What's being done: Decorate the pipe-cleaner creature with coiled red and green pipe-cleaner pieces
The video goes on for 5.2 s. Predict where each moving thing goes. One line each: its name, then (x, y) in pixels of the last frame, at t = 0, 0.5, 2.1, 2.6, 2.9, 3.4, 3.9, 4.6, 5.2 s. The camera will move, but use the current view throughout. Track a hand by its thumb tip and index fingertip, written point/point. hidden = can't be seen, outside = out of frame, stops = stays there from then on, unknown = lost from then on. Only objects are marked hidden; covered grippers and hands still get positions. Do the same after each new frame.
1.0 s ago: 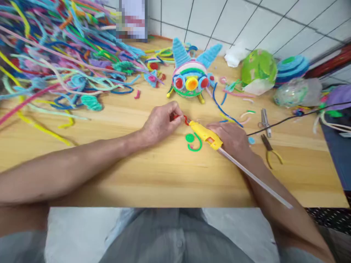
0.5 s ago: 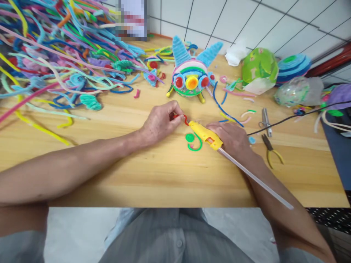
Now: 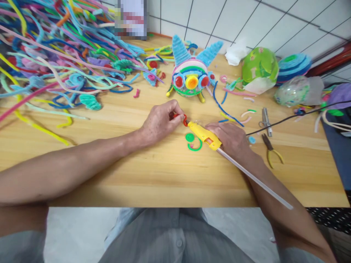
yellow hot glue gun: (207, 136) (246, 114) (296, 116) stops
red pipe cleaner: (184, 118) (188, 117) (189, 119) (191, 120) (193, 118) (199, 117) (205, 117) (206, 121) (206, 117)
left hand: (182, 117)/(181, 119) (182, 117)/(181, 119) (184, 119)/(181, 121) (185, 120)/(185, 122) (184, 120)/(185, 122) (187, 122)/(185, 124) (190, 122)/(188, 126) (197, 135)/(189, 138) (190, 117)/(185, 118)
right hand: (209, 136)/(203, 131) (233, 118)/(233, 112) (279, 130)/(288, 134) (201, 122)/(201, 122) (200, 118)/(201, 122) (211, 110)/(212, 116) (223, 106)/(221, 113) (224, 109)/(220, 115) (228, 108)/(223, 113)

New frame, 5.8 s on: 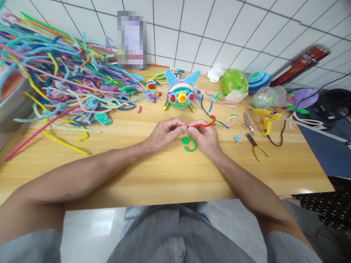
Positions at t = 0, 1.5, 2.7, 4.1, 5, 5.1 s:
red pipe cleaner: (201, 125) (200, 123) (195, 121) (194, 128) (191, 107) (189, 108)
left hand: (187, 128)/(185, 132) (188, 133)/(187, 133) (182, 126)/(179, 131) (183, 124)/(181, 124) (192, 104)/(184, 115) (190, 106)/(183, 116)
right hand: (186, 128)/(188, 128) (187, 130)/(191, 132) (195, 119)/(193, 125) (198, 120)/(194, 127) (193, 104)/(192, 112) (192, 105)/(191, 112)

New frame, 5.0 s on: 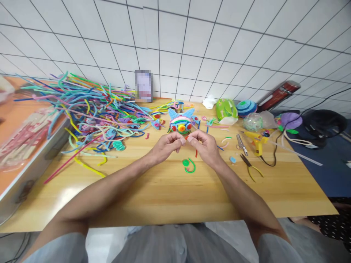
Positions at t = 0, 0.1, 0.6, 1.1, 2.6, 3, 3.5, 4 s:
red pipe cleaner: (188, 140) (186, 140) (185, 140) (184, 142) (184, 142) (185, 153) (189, 153) (185, 161)
left hand: (187, 140)/(182, 145) (186, 141)/(182, 146) (184, 140)/(180, 145) (185, 145)/(182, 146) (184, 145)/(180, 147) (185, 143)/(181, 143) (187, 153)/(183, 153) (186, 151)/(180, 151)
right hand: (189, 138)/(188, 142) (188, 138)/(188, 143) (188, 139)/(188, 145) (187, 140)/(188, 145) (187, 143)/(188, 146) (185, 144)/(187, 147) (191, 153)/(191, 156) (185, 153)/(185, 157)

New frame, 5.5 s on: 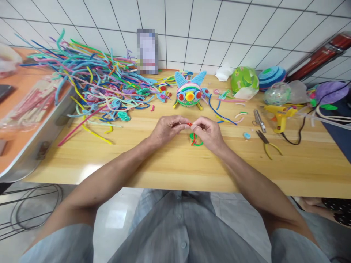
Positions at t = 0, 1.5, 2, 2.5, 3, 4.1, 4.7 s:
red pipe cleaner: (192, 129) (191, 125) (188, 127) (190, 129) (187, 132) (201, 85) (202, 87)
left hand: (192, 126)/(190, 126) (190, 123)/(186, 123) (189, 126)/(183, 129) (189, 118)/(185, 126) (191, 122)/(185, 127) (208, 61)/(199, 77) (206, 73)/(194, 84)
right hand: (192, 127)/(193, 131) (190, 124)/(191, 129) (190, 126)/(191, 129) (189, 125)/(191, 129) (188, 127)/(191, 130) (202, 68)/(205, 83) (201, 81)/(203, 88)

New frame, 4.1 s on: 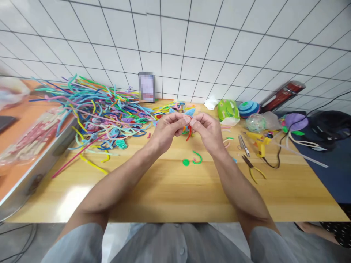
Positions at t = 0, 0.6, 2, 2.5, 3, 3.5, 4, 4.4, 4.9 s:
red pipe cleaner: (190, 130) (191, 130) (190, 121) stops
left hand: (193, 118)/(188, 123) (193, 124)/(184, 127) (193, 119)/(187, 122) (191, 117)/(185, 121) (191, 118)/(189, 122) (193, 120)/(186, 123) (189, 124)/(188, 125) (193, 120)/(186, 123) (187, 123)/(187, 124)
right hand: (190, 119)/(193, 126) (190, 125)/(192, 129) (194, 118)/(190, 121) (190, 120)/(187, 121) (191, 121)/(191, 124) (191, 122)/(191, 124) (192, 125)/(192, 127) (190, 122)/(190, 123) (192, 124)/(192, 127)

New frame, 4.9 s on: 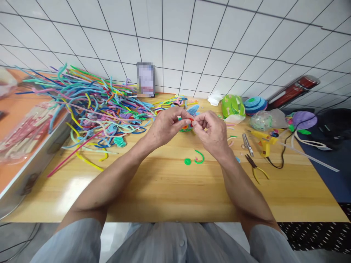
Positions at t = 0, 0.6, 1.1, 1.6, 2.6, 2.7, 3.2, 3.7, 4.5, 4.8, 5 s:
left hand: (191, 121)/(189, 122) (197, 119)/(191, 122) (193, 120)/(189, 122) (196, 122)/(192, 122) (197, 119)/(191, 121) (195, 121)/(191, 122) (196, 117)/(189, 121) (190, 120)/(188, 123) (194, 120)/(189, 123) stops

